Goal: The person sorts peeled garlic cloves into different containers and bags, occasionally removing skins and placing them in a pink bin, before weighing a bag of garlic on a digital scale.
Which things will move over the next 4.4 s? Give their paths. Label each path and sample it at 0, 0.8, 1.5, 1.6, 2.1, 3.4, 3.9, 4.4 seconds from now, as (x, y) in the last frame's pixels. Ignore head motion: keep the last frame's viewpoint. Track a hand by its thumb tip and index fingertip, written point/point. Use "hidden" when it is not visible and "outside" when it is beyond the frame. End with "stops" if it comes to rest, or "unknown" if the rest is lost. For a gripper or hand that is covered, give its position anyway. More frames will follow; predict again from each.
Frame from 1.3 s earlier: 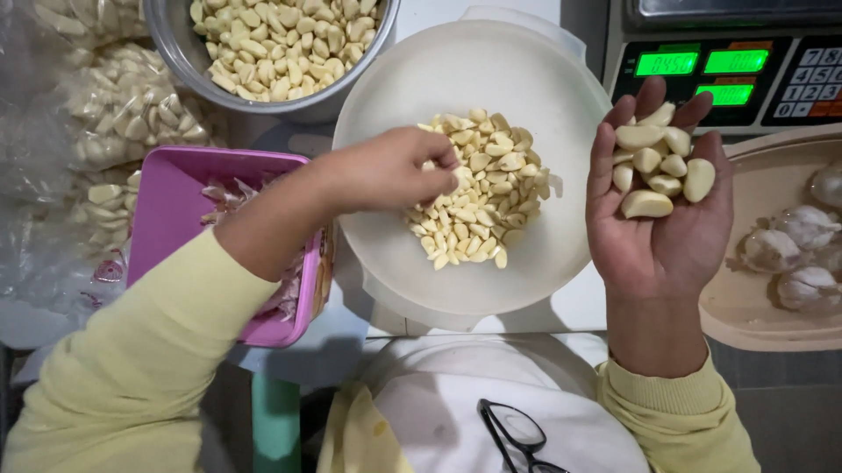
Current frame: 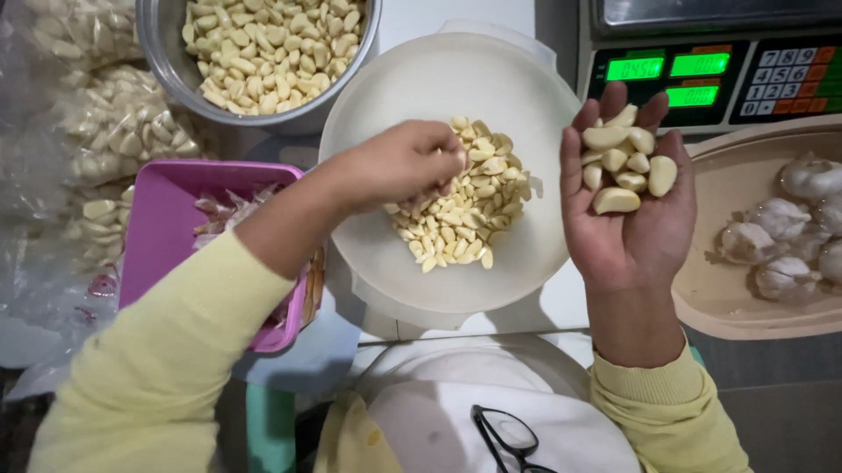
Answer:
handful of peeled garlic cloves: (626, 159) (589, 172) (472, 174) (467, 175) (449, 173) (409, 171) (420, 173) (417, 178)
large peeled garlic clove: hidden hidden hidden hidden (460, 197) (522, 136) (524, 129) (461, 153)
left hand: (458, 163)/(460, 169) (411, 148)/(454, 113) (436, 139)/(465, 102) (429, 140)/(457, 107) (411, 145)/(442, 110) (374, 148)/(399, 117) (382, 147)/(408, 117) (382, 147)/(411, 115)
right hand: (671, 132)/(664, 104) (633, 139)/(611, 101) (608, 146)/(532, 75) (612, 154)/(531, 74) (535, 149)/(532, 67) (531, 152)/(523, 113) (537, 143)/(520, 107) (481, 159)/(482, 128)

